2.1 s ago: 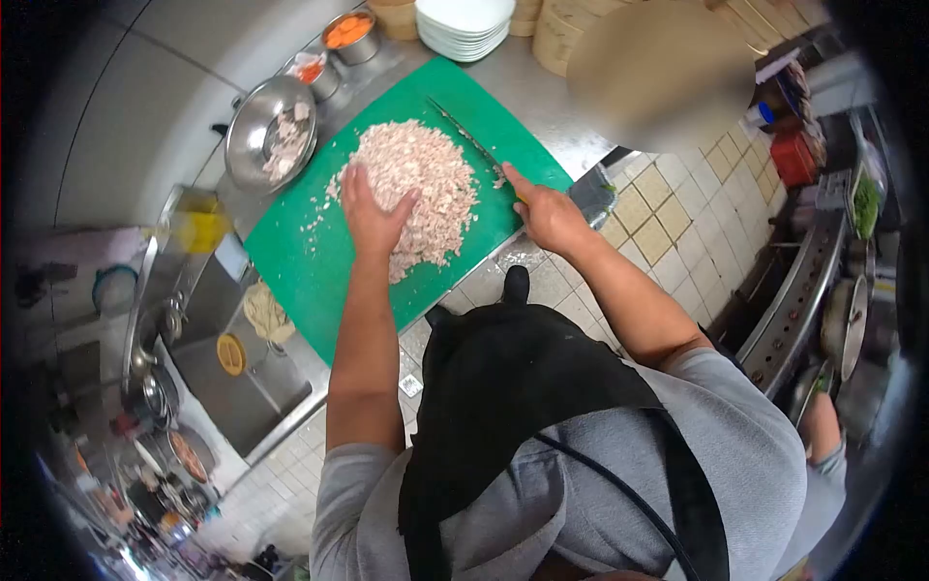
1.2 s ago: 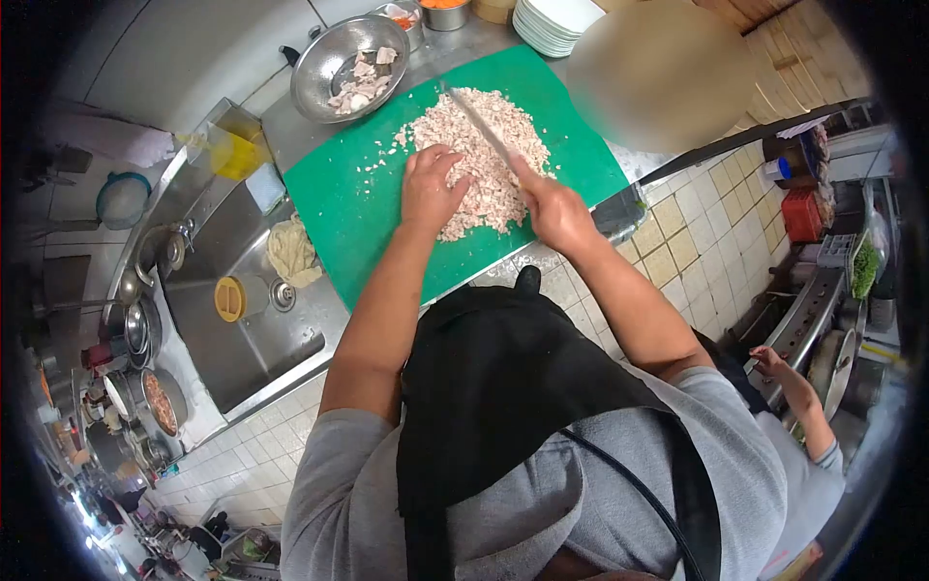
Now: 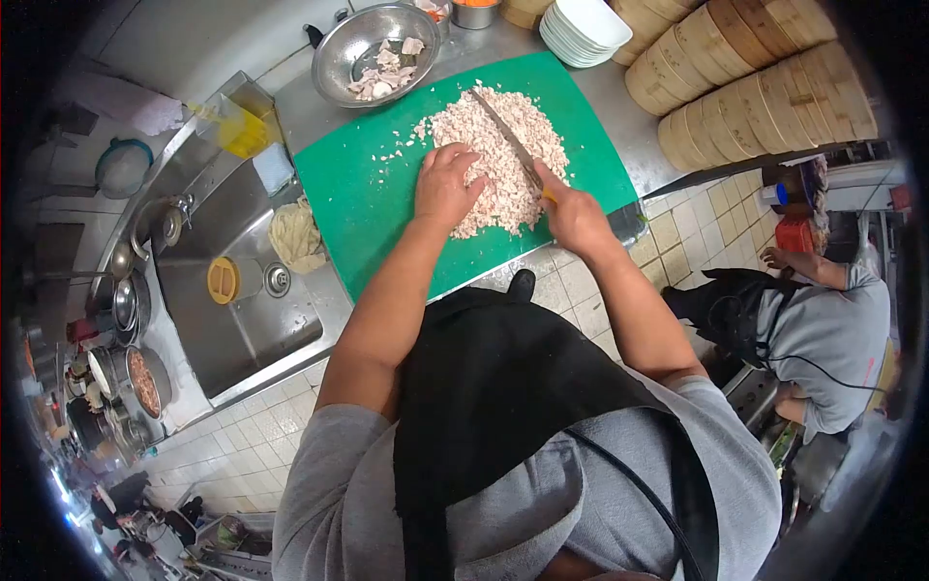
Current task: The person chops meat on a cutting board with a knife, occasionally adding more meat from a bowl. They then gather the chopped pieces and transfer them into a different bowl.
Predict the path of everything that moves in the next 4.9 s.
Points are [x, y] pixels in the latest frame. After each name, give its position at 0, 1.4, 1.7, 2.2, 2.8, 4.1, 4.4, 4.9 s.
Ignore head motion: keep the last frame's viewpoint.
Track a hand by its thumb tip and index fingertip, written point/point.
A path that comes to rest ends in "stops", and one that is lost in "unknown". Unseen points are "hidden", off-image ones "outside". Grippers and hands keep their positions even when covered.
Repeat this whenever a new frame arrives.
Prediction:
knife with yellow handle: [518, 150] [493, 168] [491, 168] [482, 178] [466, 236] [465, 172] [460, 183] [468, 231]
left hand: [483, 181]/[477, 158] [469, 186]/[464, 173] [465, 189]/[462, 178] [460, 202]/[456, 189] [363, 234]/[359, 229] [415, 242]/[400, 230] [411, 256]/[396, 242] [368, 269]/[353, 259]
right hand: [548, 201]/[538, 162] [534, 217]/[516, 183] [532, 215]/[515, 177] [529, 222]/[510, 186] [532, 262]/[505, 232] [526, 219]/[502, 186] [520, 227]/[495, 194] [529, 253]/[500, 226]

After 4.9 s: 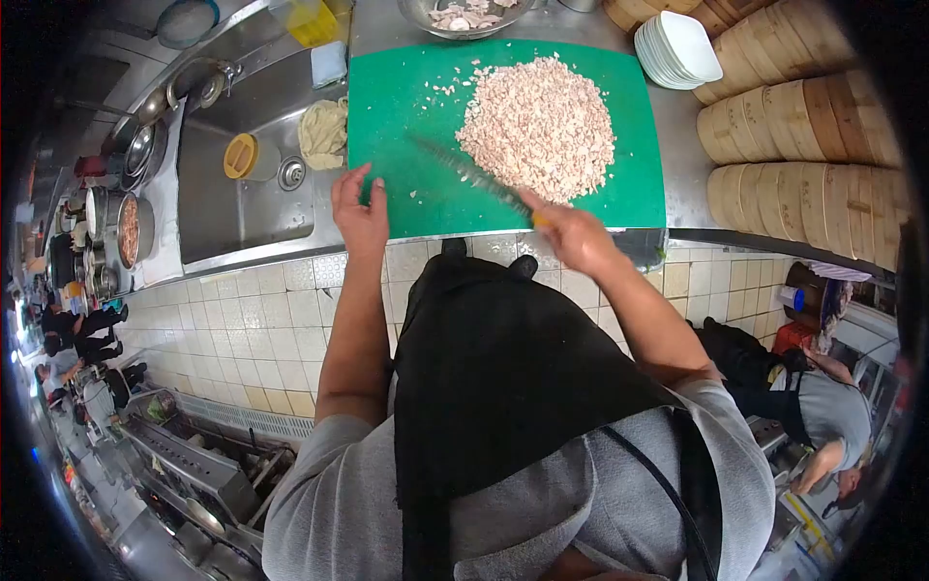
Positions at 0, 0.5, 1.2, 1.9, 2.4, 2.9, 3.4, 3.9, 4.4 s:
knife with yellow handle: [489, 184] [506, 155] [490, 166] [519, 147] [535, 173] [644, 137] [621, 146] stops
large steel colander bowl: [464, 7] [464, 7] [464, 7] [464, 7] [464, 7] [464, 7] outside [407, 22] [386, 38]
bunch of large meat chunks: [467, 15] [467, 15] [467, 15] [467, 15] [467, 15] [467, 15] [471, 11] [402, 32] [384, 66]
left hand: [379, 185]/[368, 170] [435, 197]/[427, 182] [436, 186]/[430, 171] [388, 179]/[381, 162] [423, 187]/[418, 169] [459, 155]/[447, 131] [437, 17]/[423, 24] [366, 70]/[358, 62] [338, 85]/[331, 78]
right hand: [541, 230]/[522, 191] [550, 208]/[533, 167] [535, 221]/[521, 179] [573, 197]/[553, 158] [576, 215]/[562, 178] [641, 195]/[658, 161] [617, 207]/[632, 176] stops

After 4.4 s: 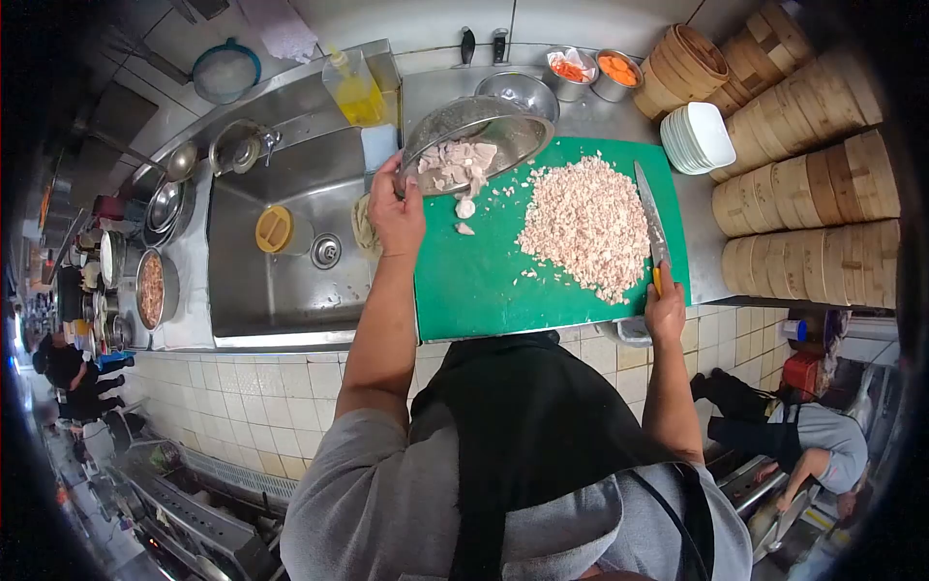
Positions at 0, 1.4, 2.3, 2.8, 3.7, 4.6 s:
knife with yellow handle: [655, 232] [654, 234] [676, 261] [683, 288] [652, 274] [642, 275]
large steel colander bowl: [473, 145] [461, 135] [572, 122] [631, 130] stops
pile of chopped meat: [586, 224] [586, 224] [586, 224] [586, 224] [601, 238] [597, 237]
bunch of large meat chunks: [456, 167] [467, 189] stops
left hand: [410, 182]/[403, 174] [392, 172]/[386, 186] [520, 148]/[513, 147] [601, 129]/[583, 130] [619, 205]/[593, 175] [627, 235]/[598, 170]
right hand: [652, 289]/[665, 262] [652, 291]/[665, 262] [677, 300]/[677, 286] [691, 319]/[687, 304] [655, 302]/[661, 278] [650, 303]/[647, 286]

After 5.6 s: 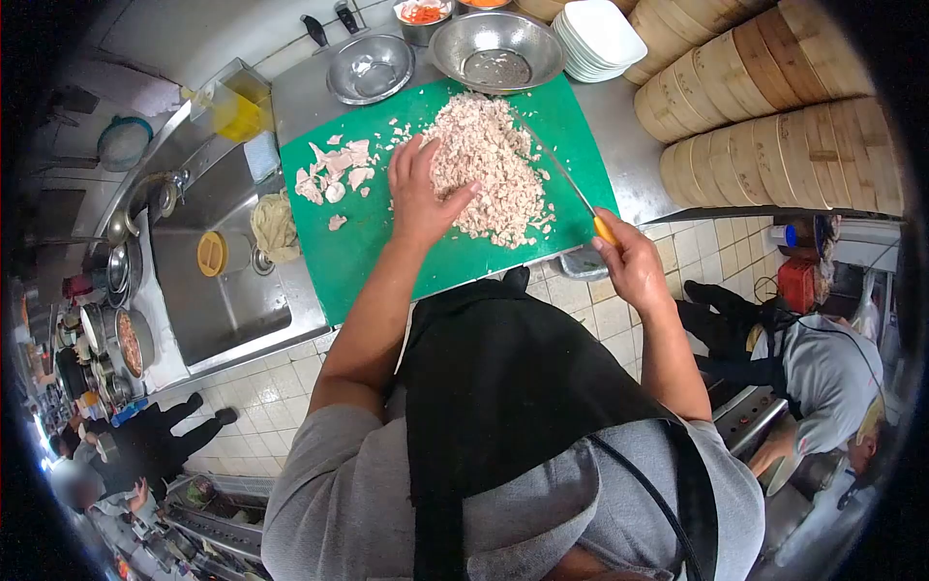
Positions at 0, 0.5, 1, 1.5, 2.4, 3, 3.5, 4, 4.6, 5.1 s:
knife with yellow handle: [578, 193] [589, 193] [579, 164] stops
pile of chopped meat: [482, 168] [471, 168] [472, 170] [465, 163] [456, 134] [465, 165] [464, 182] [466, 175] [464, 155] [462, 157]
left hand: [473, 188]/[438, 142] [434, 196]/[400, 161] [443, 198]/[412, 163] [441, 157]/[414, 138] [429, 91]/[442, 88] [439, 43]/[435, 38] [456, 145]/[446, 114] [449, 290]/[429, 191] [468, 168]/[436, 129] [442, 120]/[446, 115]
right hand: [598, 241]/[600, 211] [604, 224]/[600, 209] [592, 197]/[602, 178] [471, 183]/[501, 132] [446, 105]/[446, 100] [519, 39]/[519, 35] [450, 133]/[446, 107] unknown

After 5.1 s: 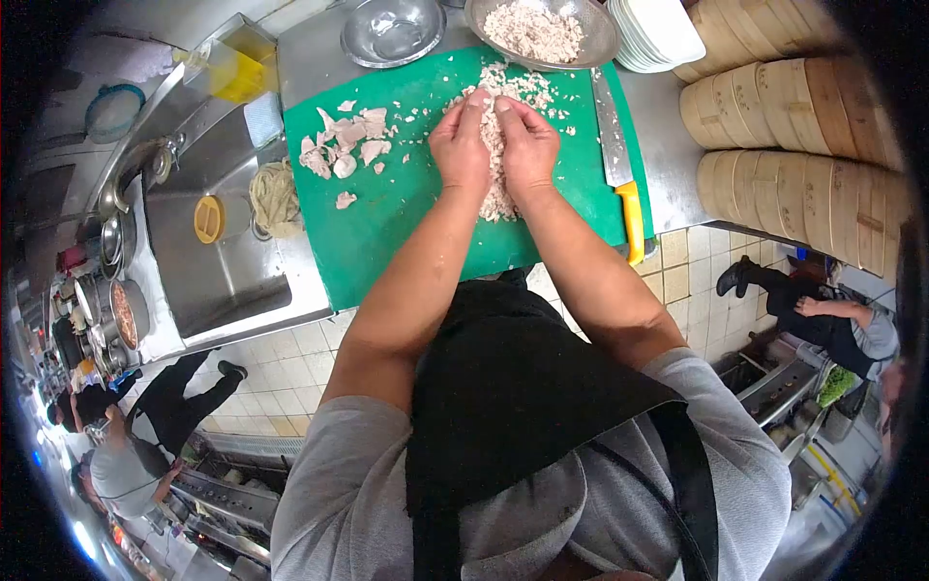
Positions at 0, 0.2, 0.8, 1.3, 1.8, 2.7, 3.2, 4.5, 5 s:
knife with yellow handle: [617, 163] [617, 163] [617, 163] [617, 163] [617, 163] [617, 163] [617, 163] [616, 163] [620, 130]
large steel colander bowl: [540, 26] [540, 26] [540, 26] [540, 26] [540, 26] [540, 26] [540, 26] [541, 22] [475, 22]
pile of chopped meat: [495, 141] [500, 131] [555, 19] [495, 162] [493, 172] [478, 130] [523, 63] [535, 29] [470, 27]
left hand: [476, 96]/[481, 89] [487, 95]/[492, 87] outside [503, 78]/[494, 56] [489, 154]/[469, 88] [452, 109]/[461, 94] [500, 24]/[507, 15] [508, 36]/[492, 41] [425, 63]/[422, 59]
right hand: [499, 103]/[497, 100] [508, 99]/[504, 99] outside [555, 96]/[567, 73] [482, 118]/[477, 90] [470, 124]/[477, 109] [532, 41]/[530, 34] [622, 197]/[638, 177] [633, 174]/[640, 149]

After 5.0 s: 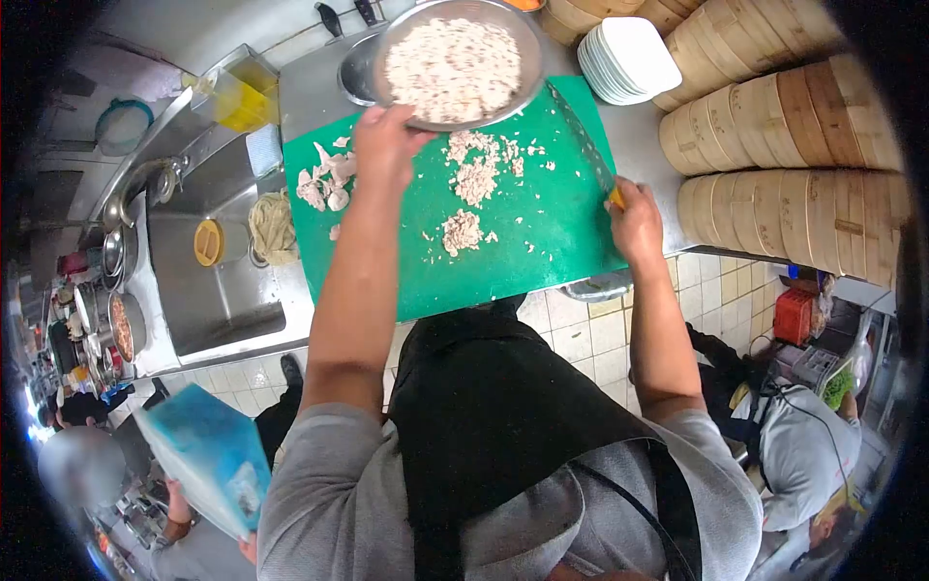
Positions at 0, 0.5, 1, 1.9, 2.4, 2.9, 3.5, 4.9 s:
knife with yellow handle: [598, 163] [543, 146] [542, 183] [519, 228] [586, 272] [467, 295] [523, 272] [532, 280]
large steel colander bowl: [457, 64] [250, 160] [360, 98] [504, 92] stops
pile of chopped meat: [453, 70] [252, 168] [357, 106] [498, 97] stops
left hand: [412, 104]/[410, 100] [229, 232]/[223, 224] [314, 159]/[312, 156] [416, 185]/[401, 160] [477, 219]/[462, 181] [483, 220]/[459, 183] [362, 138]/[382, 119] [429, 218]/[421, 188]
right hand: [611, 205]/[617, 180] [589, 185]/[572, 164] [592, 226]/[577, 202] [578, 254]/[559, 235] [589, 306]/[593, 283] [462, 306]/[478, 274] [545, 320]/[551, 279] [537, 311]/[549, 283]

